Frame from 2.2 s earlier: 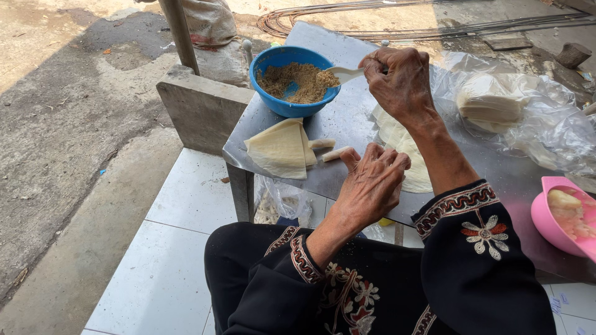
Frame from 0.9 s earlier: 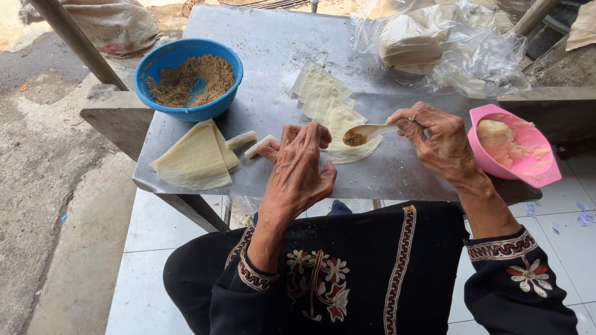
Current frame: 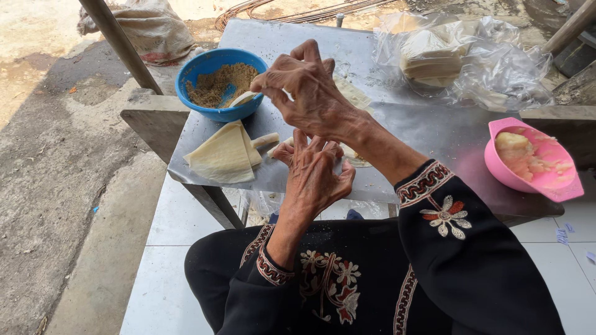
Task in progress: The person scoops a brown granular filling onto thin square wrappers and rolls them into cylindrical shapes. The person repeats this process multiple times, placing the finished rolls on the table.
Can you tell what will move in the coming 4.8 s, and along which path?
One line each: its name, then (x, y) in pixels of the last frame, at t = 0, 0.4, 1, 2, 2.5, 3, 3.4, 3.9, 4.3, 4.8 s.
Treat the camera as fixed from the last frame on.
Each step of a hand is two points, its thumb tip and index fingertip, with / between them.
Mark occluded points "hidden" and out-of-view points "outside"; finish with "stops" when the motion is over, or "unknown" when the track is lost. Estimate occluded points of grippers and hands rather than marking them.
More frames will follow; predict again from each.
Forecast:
thin pastry wrapper: (354, 155) (354, 155) (376, 153) (371, 152) (368, 156) (368, 154) (367, 152) (369, 149) (367, 148) (364, 147)
left hand: (347, 165)/(339, 155) (349, 167)/(345, 161) (358, 167)/(367, 153) (358, 160)/(364, 153) (364, 161)/(361, 154) (363, 158)/(362, 151) (357, 151)/(361, 143) (362, 156)/(363, 146) (355, 150)/(357, 143) (351, 148)/(355, 142)
right hand: (264, 89)/(257, 83) (398, 126)/(397, 125) (388, 151)/(387, 141) (377, 176)/(370, 155) (373, 174)/(369, 156) (374, 157)/(370, 148) (368, 154)/(366, 146) (369, 155)/(365, 144) (367, 151)/(364, 139) (366, 148)/(363, 140)

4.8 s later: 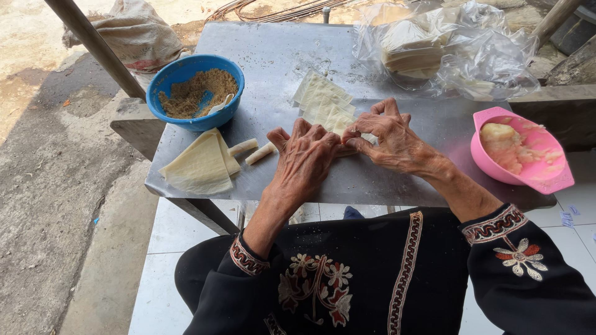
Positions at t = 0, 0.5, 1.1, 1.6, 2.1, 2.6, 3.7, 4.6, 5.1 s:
white plastic spoon: (221, 104) (221, 104) (221, 104) (221, 104) (221, 104) (221, 104) (221, 104) (221, 104) (211, 110)
thin pastry wrapper: (345, 148) (345, 146) (345, 144) (347, 140) (344, 138) (336, 129) (338, 118) (255, 126) (256, 134)
left hand: (332, 150)/(336, 143) (339, 153)/(336, 143) (338, 152)/(336, 143) (327, 149)/(337, 138) (324, 151)/(337, 133) (322, 149)/(332, 130) (319, 153)/(329, 121) (325, 153)/(332, 124) (324, 153)/(329, 145)
right hand: (349, 149)/(346, 140) (351, 156)/(348, 139) (349, 150)/(347, 138) (348, 148)/(348, 134) (348, 144)/(347, 132) (346, 136)/(340, 124) (357, 129)/(342, 98) (262, 131)/(254, 120) (220, 113)/(208, 94)

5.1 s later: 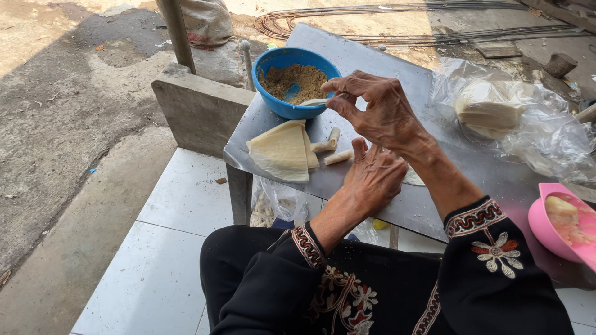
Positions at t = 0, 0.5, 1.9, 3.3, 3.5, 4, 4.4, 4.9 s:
white plastic spoon: (315, 101) (293, 90) (439, 161) (330, 99) stops
left hand: (390, 174)/(395, 169) (402, 176)/(406, 155) (401, 187)/(405, 153) (405, 182)/(419, 149) (405, 174)/(421, 150) (403, 183)/(430, 153) (411, 175)/(428, 151) (413, 171)/(428, 152)
right hand: (329, 107)/(325, 87) (311, 76)/(307, 79) (479, 159)/(469, 158) (447, 163)/(452, 162) (436, 180)/(448, 179) (422, 177)/(422, 169) (420, 179)/(423, 171) (417, 181)/(425, 172)

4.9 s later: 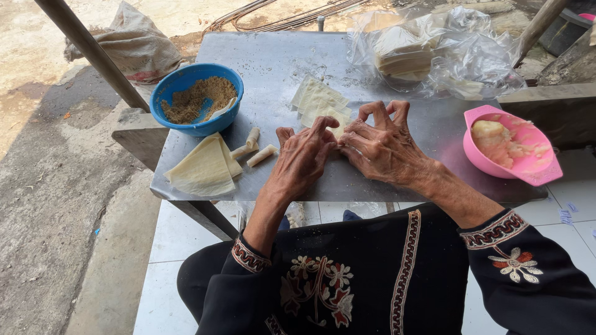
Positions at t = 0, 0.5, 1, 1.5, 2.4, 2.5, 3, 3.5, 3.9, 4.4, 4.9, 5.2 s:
thin pastry wrapper: (339, 145) (342, 146) (336, 141) (337, 139) (334, 137) (333, 135) (339, 135) (336, 134) (338, 133) (336, 133) (333, 130) (333, 128)
left hand: (330, 147)/(335, 124) (331, 148)/(331, 144) (335, 150)/(333, 141) (325, 137)/(328, 133) (336, 144)/(336, 135) (334, 141)/(335, 135) (328, 136)/(333, 134) (332, 136)/(330, 134) (326, 139)/(329, 135) (324, 140)/(330, 130) (319, 140)/(328, 122) (318, 140)/(326, 125)
right hand: (341, 153)/(345, 142) (348, 161)/(347, 144) (347, 144)/(339, 138) (342, 141)/(338, 135) (342, 141)/(340, 135) (341, 141)/(339, 133) (340, 140)/(337, 130) (340, 139)/(340, 129) (341, 138)/(341, 128) (341, 134)/(340, 126) (338, 129)/(335, 120) (338, 135)/(335, 121)

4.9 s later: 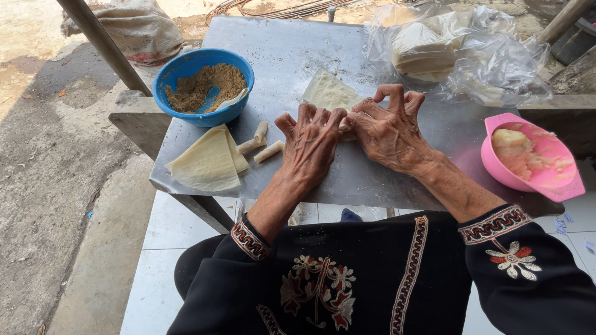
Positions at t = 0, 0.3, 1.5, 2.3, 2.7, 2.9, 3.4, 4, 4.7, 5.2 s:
white plastic spoon: (233, 100) (233, 100) (233, 100) (233, 100) (233, 100) (233, 100) (233, 100) (233, 100) (218, 86) (217, 85)
thin pastry wrapper: (346, 129) (347, 127) (343, 124) (340, 116) (341, 112) (342, 110) (348, 97) (237, 144) (240, 135) (240, 135)
left hand: (331, 139)/(341, 121) (329, 138)/(339, 123) (325, 143)/(337, 127) (314, 147)/(328, 111) (312, 148)/(326, 105) (312, 148)/(326, 103) (352, 200)/(347, 172) (301, 231)/(324, 222) (289, 205)/(313, 212) (325, 227)/(343, 212)
right hand: (351, 129)/(348, 119) (351, 135)/(349, 120) (350, 128)/(350, 119) (351, 124)/(343, 114) (355, 127)/(339, 106) (348, 118)/(348, 106) (351, 97)/(345, 97) (246, 137)/(240, 132) (223, 69)/(225, 69) (238, 60)/(236, 67)

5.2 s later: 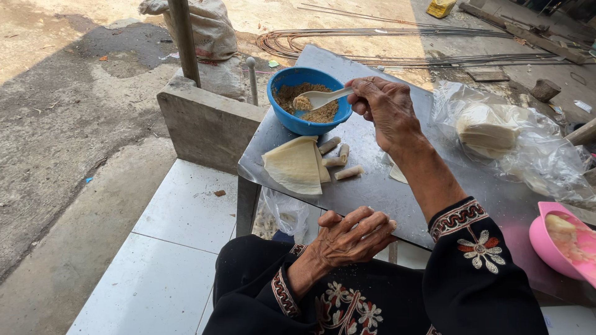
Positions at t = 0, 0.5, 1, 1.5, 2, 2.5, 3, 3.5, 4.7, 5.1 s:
white plastic spoon: (322, 98) (411, 114) (435, 164) (435, 165) (434, 162) (438, 123) (311, 110) (323, 114) stops
thin pastry wrapper: (398, 173) (398, 173) (398, 173) (398, 173) (398, 173) (398, 173) (398, 173) (398, 173) (415, 176) (414, 172)
left hand: (362, 254)/(381, 244) (386, 235)/(389, 220) (383, 233)/(389, 219) (386, 233)/(389, 221) (386, 237)/(386, 221) (394, 241)/(389, 219) (392, 196)/(373, 166) (393, 189)/(380, 174) (407, 176)/(416, 162) (404, 177)/(406, 172)
right hand: (356, 84)/(348, 89) (454, 110)/(444, 111) (474, 162)/(466, 161) (476, 165)/(468, 161) (475, 165)/(466, 162) (485, 128)/(473, 127) (335, 118)/(333, 82) (433, 174)/(437, 173) (424, 176)/(422, 161) (417, 182)/(419, 167)

